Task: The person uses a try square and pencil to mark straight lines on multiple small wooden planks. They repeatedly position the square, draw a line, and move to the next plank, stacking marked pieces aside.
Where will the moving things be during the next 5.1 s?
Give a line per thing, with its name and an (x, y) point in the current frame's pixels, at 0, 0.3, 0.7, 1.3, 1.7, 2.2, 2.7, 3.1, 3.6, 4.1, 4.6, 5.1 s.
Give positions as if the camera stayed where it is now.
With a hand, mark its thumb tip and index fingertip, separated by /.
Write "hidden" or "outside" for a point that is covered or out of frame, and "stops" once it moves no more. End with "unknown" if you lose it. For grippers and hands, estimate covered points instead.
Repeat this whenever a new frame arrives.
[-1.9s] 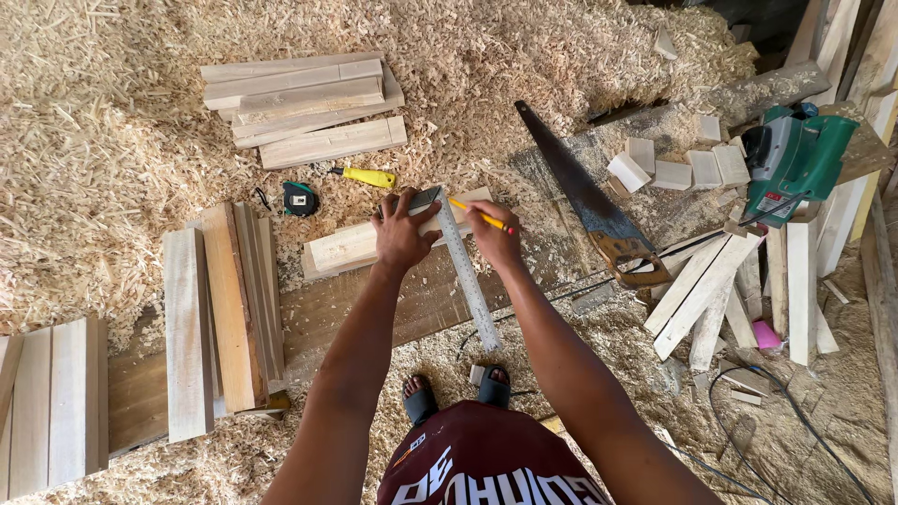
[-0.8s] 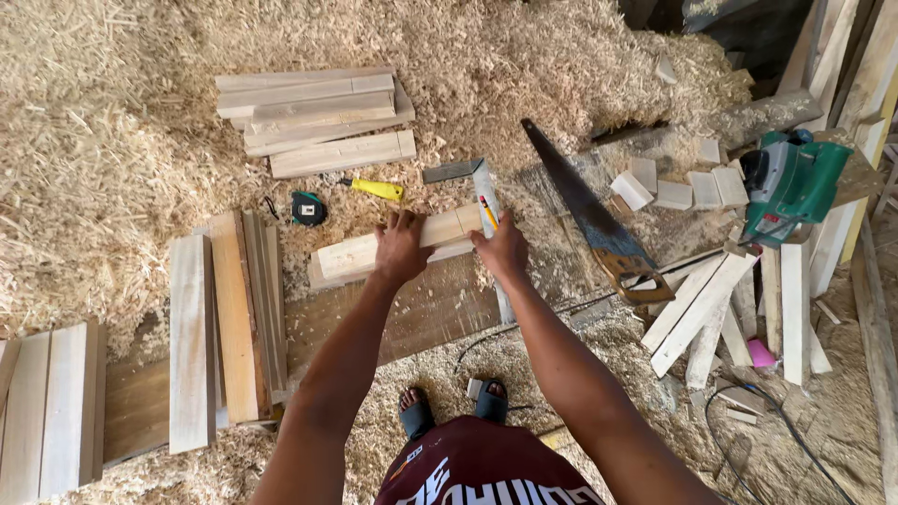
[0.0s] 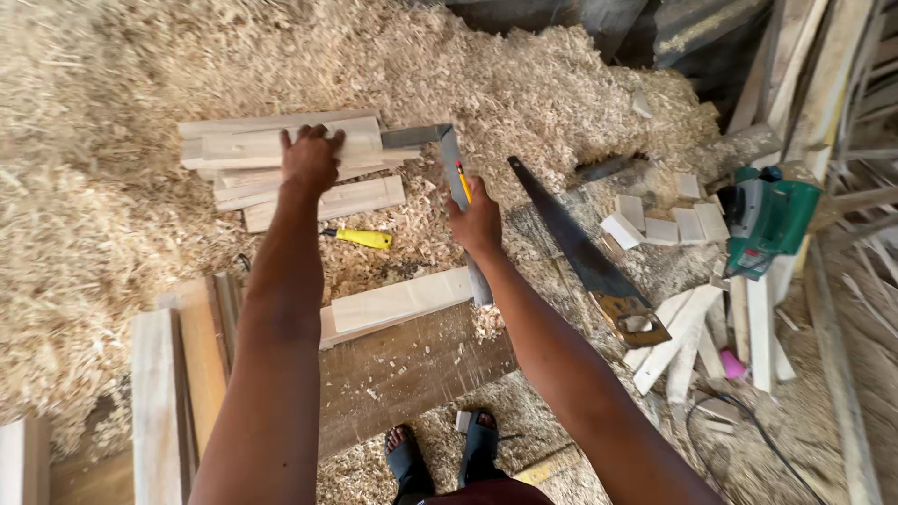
metal try square: (457, 185) (482, 225) (484, 269) (464, 298) (466, 305) (467, 307) (465, 307) (466, 305) (464, 304) (465, 303) (463, 304) (480, 274)
yellow pencil: (464, 185) (490, 225) (494, 263) (475, 293) (502, 285) (509, 280) (489, 278) (498, 297) (493, 284) (487, 276) (494, 271) (485, 258)
short pale wooden plank: (290, 142) (312, 146) stops
left hand: (341, 159)/(348, 125) (347, 155)/(344, 118) (438, 259)/(425, 201) (451, 300)/(450, 255) (450, 299)/(453, 261) (448, 298)/(451, 261) (446, 298)/(451, 260) (444, 297)/(452, 258) (444, 297)/(451, 258) (446, 297)/(450, 259) (446, 293)/(449, 256) (431, 297)/(420, 247)
right hand: (445, 199)/(465, 178) (469, 238)/(489, 218) (488, 274)/(492, 278) (468, 300)/(476, 305) (489, 275)/(484, 299) (507, 265)/(497, 267) (481, 274)/(478, 267) (485, 286)/(486, 292) (483, 279)/(479, 277) (479, 272)/(477, 264) (484, 280)/(490, 304) (471, 282)/(484, 276)

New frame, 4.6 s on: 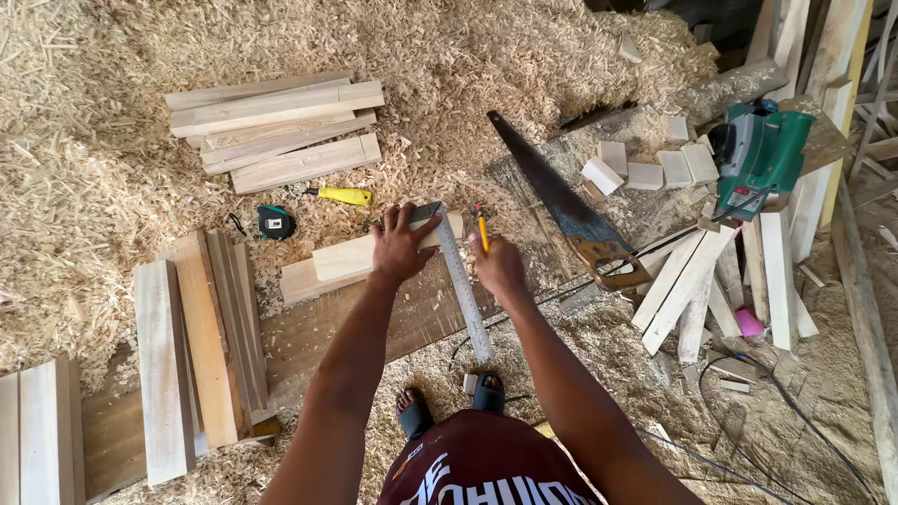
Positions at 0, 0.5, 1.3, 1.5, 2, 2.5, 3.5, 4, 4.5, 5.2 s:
metal try square: (455, 264) (471, 234) (445, 153) (416, 109) (373, 94) (422, 130) (429, 275) stops
yellow pencil: (483, 230) (475, 219) (460, 138) (430, 96) (381, 91) (437, 121) (440, 257) (462, 258) (452, 242) (460, 276)
short pale wooden plank: (389, 245) (390, 246) (350, 172) (315, 122) (285, 108) (277, 101) stops
short pinkish wooden plank: (305, 282) (305, 282) (305, 282) (305, 282) (305, 282) (305, 282) (373, 259) stops
left hand: (437, 254)/(439, 218) (423, 259)/(409, 210) (387, 193)/(379, 153) (355, 137)/(349, 101) (328, 124)/(329, 94) (363, 140)/(328, 85) (421, 250)/(414, 223) stops
right hand: (473, 239)/(481, 263) (462, 243)/(475, 237) (438, 166)/(451, 162) (411, 116)/(418, 112) (382, 117)/(388, 107) (423, 135)/(430, 146) (428, 267)/(433, 277) (451, 242)/(457, 274) (438, 234)/(438, 228) (445, 264)/(441, 262)

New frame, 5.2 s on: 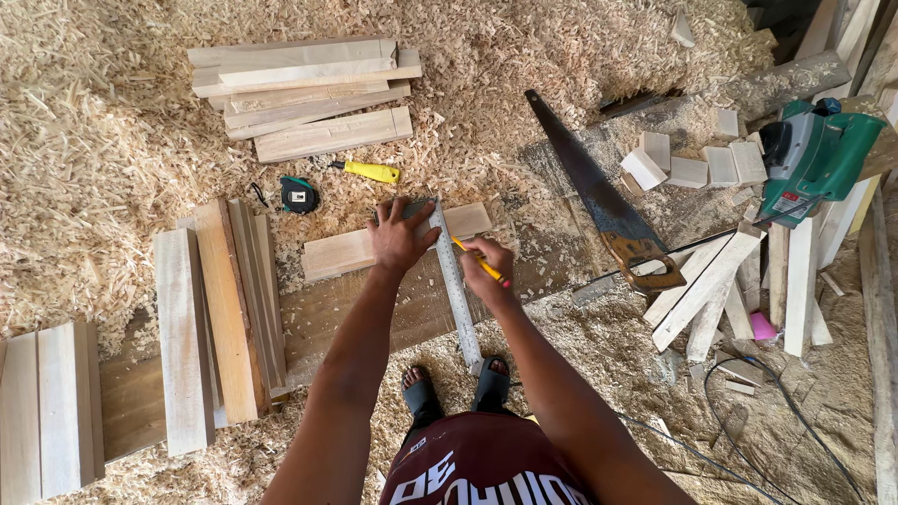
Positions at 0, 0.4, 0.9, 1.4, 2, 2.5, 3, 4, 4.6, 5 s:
metal try square: (449, 262) (448, 262) (447, 260) (460, 204) (457, 197) (426, 109) (420, 97) (456, 172) (448, 257) (439, 260)
yellow pencil: (480, 261) (471, 238) (464, 269) (471, 224) (473, 222) (445, 136) (444, 121) (461, 204) (451, 283) (436, 282)
short pinkish wooden plank: (396, 241) (395, 241) (395, 241) (392, 241) (390, 232) (346, 140) (344, 136) (334, 131) stops
narrow pale wooden plank: hidden hidden hidden hidden (351, 232) (351, 232) (351, 232) (351, 232) (374, 244) (382, 248)
left hand: (440, 233)/(433, 203) (440, 234)/(433, 203) (441, 233)/(433, 204) (427, 251)/(406, 199) (426, 246)/(417, 205) (390, 164)/(379, 121) (382, 152)/(370, 114) (390, 174)/(362, 120) (407, 227)/(422, 214) (426, 233)/(418, 209)
right hand: (466, 247)/(462, 246) (456, 229)/(454, 218) (454, 277)/(457, 253) (469, 238)/(477, 201) (476, 232)/(466, 207) (452, 149)/(439, 122) (448, 132)/(434, 110) (465, 210)/(465, 186) (456, 288)/(455, 267) (438, 289)/(442, 266)

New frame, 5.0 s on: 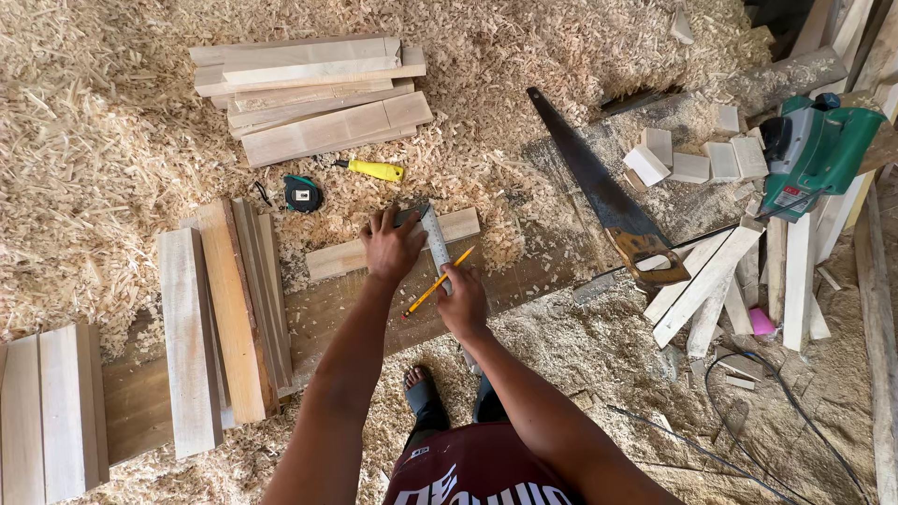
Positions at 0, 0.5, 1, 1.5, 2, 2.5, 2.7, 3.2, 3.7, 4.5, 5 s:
metal try square: (442, 258) (447, 267) (448, 266) (448, 267) (448, 266) (447, 254) (476, 220) (482, 211) (487, 149) (477, 108) (476, 114)
yellow pencil: (439, 281) (480, 266) (474, 263) (472, 269) (477, 263) (443, 277) (478, 244) (481, 244) (487, 184) (477, 135) (479, 139)
narrow pale wooden plank: (393, 244) (391, 243) (393, 242) (394, 242) (392, 242) (391, 246) (391, 247) (387, 239) (372, 175) (344, 131) (345, 130)
left hand: (429, 231)/(420, 208) (443, 244)/(426, 212) (442, 244)/(426, 213) (441, 245)/(426, 215) (441, 247)/(424, 216) (439, 245)/(422, 210) (429, 254)/(406, 214) (423, 255)/(416, 218) (408, 193)/(403, 157) (385, 147)/(376, 104) (390, 149)/(377, 108)
right hand: (441, 287)/(444, 265) (466, 244)/(467, 234) (457, 245)/(457, 237) (458, 251)/(457, 243) (458, 242)/(456, 245) (440, 280)/(453, 252) (465, 238)/(479, 224) (467, 224)/(484, 212) (463, 165)/(488, 158) (451, 119)/(478, 112) (460, 121)/(475, 118)

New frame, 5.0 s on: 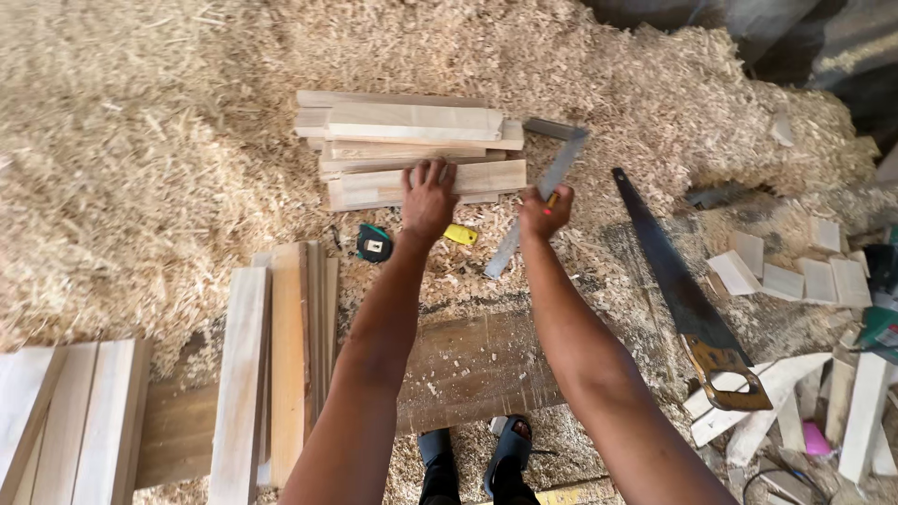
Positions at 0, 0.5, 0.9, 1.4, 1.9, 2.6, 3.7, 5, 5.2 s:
metal try square: (551, 178) (536, 225) (454, 275) (367, 302) (343, 295) (369, 285) (421, 255) (427, 232) (448, 213)
yellow pencil: (550, 203) (548, 254) (477, 298) (392, 310) (347, 313) (369, 296) hidden (449, 261) (465, 246)
stack of pale and orange planks: (275, 369) (275, 369) (275, 369) (279, 362) (289, 360) (337, 348) (415, 318) (449, 301) (446, 302)
left hand: (459, 198)/(455, 158) (442, 221)/(428, 184) (317, 245)/(271, 232) (264, 311)/(244, 310) (286, 312)/(293, 305) (318, 300)/(315, 290) (425, 297)/(419, 325) (488, 296)/(462, 312) (489, 308)/(468, 294)
right hand: (534, 183)/(550, 182) (530, 225)/(537, 231) (437, 288)/(448, 285) (351, 313)/(362, 313) (327, 305)/(343, 301) (349, 289)/(368, 288) (414, 272)/(417, 249) (438, 252)/(439, 239) (457, 238)/(464, 223)

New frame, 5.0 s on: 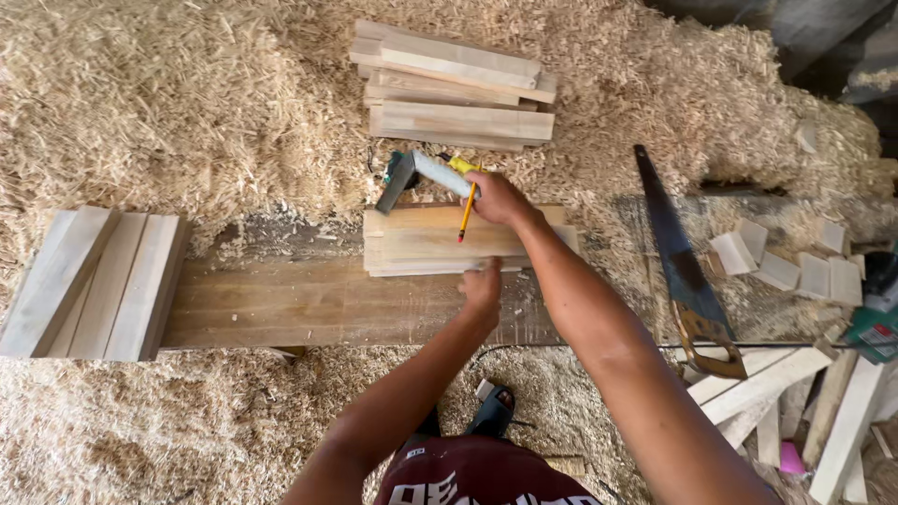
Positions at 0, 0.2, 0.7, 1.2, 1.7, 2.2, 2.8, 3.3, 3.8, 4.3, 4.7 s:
metal try square: (452, 180) (474, 164) (533, 214) (516, 260) (512, 269) (513, 271) (511, 272) (511, 272) (511, 272) (509, 269) (555, 231)
yellow pencil: (467, 210) (484, 198) (525, 236) (506, 275) (547, 273) (554, 258) (551, 254) (543, 259) (555, 241) (547, 280) (565, 273)
left hand: (498, 251)/(471, 267) (498, 261)/(479, 247) (495, 214)/(490, 166) (499, 253)/(515, 219) (490, 256)/(512, 229) (494, 256)/(513, 227) (494, 258)/(513, 230) (491, 256)/(511, 230) (493, 255)/(513, 228) (492, 255)/(510, 228) (487, 245)/(491, 197)
right hand: (459, 200)/(462, 188) (479, 189)/(488, 177) (530, 231)/(546, 213) (501, 267)/(523, 259) (544, 255)/(545, 248) (535, 239)/(534, 231) (534, 236)/(533, 227) (528, 242)/(525, 231) (535, 230)/(531, 224) (522, 279)/(518, 285) (540, 251)/(542, 263)

